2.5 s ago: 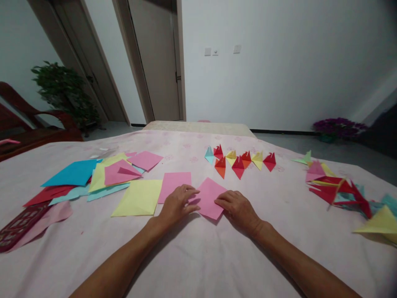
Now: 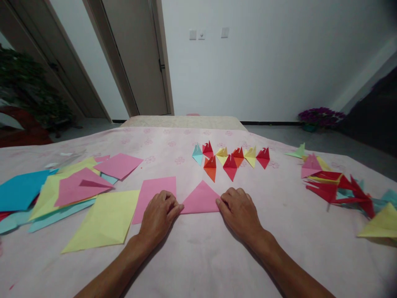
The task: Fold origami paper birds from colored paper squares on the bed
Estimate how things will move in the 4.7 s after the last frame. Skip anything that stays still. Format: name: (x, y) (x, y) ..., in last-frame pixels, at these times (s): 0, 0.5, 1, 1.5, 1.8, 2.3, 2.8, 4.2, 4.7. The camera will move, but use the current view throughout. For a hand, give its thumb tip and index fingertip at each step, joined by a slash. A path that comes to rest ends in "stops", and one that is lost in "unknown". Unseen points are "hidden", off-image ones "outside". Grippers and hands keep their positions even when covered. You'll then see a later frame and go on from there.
pink paper square: (202, 199) (203, 201) (203, 200) (202, 200) (203, 201) (204, 201) (204, 201) (119, 177) (105, 185)
pink paper square: (155, 189) (155, 189) (155, 189) (155, 189) (155, 189) (155, 189) (155, 189) (155, 189) (159, 197)
left hand: (183, 205)/(177, 212) (185, 208)/(176, 213) (186, 214)/(186, 216) (186, 213)/(180, 218) (187, 212)/(179, 218) (189, 212)/(180, 217) (187, 209)/(185, 205) (113, 193)/(111, 182) (159, 211)/(171, 202)
right hand: (219, 200)/(223, 207) (222, 202)/(226, 208) (221, 199)/(224, 206) (222, 196)/(224, 204) (223, 196)/(227, 204) (225, 197)/(228, 203) (225, 197)/(232, 203) (233, 191)/(229, 199) (231, 194)/(228, 197)

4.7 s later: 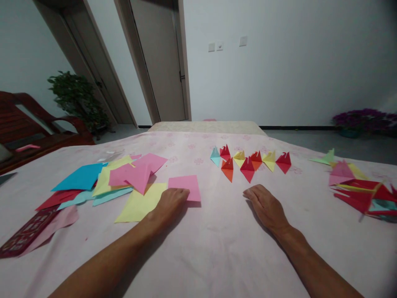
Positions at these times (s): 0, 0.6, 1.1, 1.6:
pink paper square: (185, 188) (215, 202) (214, 195) (213, 195)
left hand: (183, 201)/(192, 195) (204, 212)/(214, 204) (195, 200)/(193, 203) (196, 197)/(192, 202)
right hand: (248, 192)/(245, 196) (231, 219)/(221, 206) (232, 200)/(236, 205) (233, 199)/(238, 205)

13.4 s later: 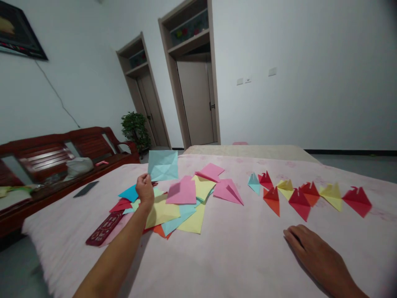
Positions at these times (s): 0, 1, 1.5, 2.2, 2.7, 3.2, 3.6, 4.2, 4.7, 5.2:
light blue paper square: (163, 166) (237, 240) (246, 247) (247, 242) (247, 228) (247, 227) (247, 226) (248, 226) (252, 230) (258, 236)
left hand: (149, 175)/(149, 174) (266, 267)/(265, 238) (232, 230)/(233, 215) (237, 266)/(242, 238) (231, 232)/(230, 237) (228, 227)/(224, 229) (225, 226)/(221, 227) (257, 264)/(260, 238) (248, 234)/(245, 215) (260, 245)/(263, 219)
right hand: (287, 236)/(288, 237) (262, 256)/(256, 228) (291, 276)/(262, 230) (279, 256)/(262, 245) (271, 247)/(271, 252) (268, 240)/(277, 252) (270, 241)/(278, 248) (272, 245)/(261, 239) (274, 245)/(272, 237) (275, 248)/(274, 247)

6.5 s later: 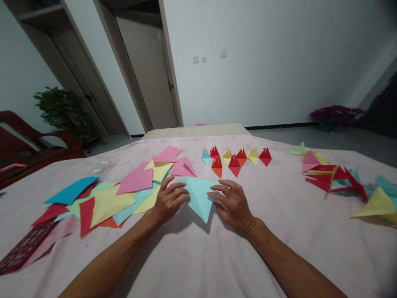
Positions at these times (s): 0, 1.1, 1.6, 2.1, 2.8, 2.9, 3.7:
light blue paper square: (199, 196) (188, 195) (191, 195) (188, 195) (189, 208) (190, 209) (193, 201)
left hand: (184, 196)/(189, 199) (175, 201)/(173, 203) (186, 207)/(195, 199) (182, 207)/(181, 190) (168, 208)/(172, 209) (171, 209)/(174, 209) (178, 205)/(179, 207)
right hand: (219, 201)/(209, 194) (207, 197)/(211, 201) (208, 198)/(211, 200) (208, 198)/(212, 201) (209, 208)/(200, 201) (210, 208)/(201, 205) (208, 209)/(206, 210)

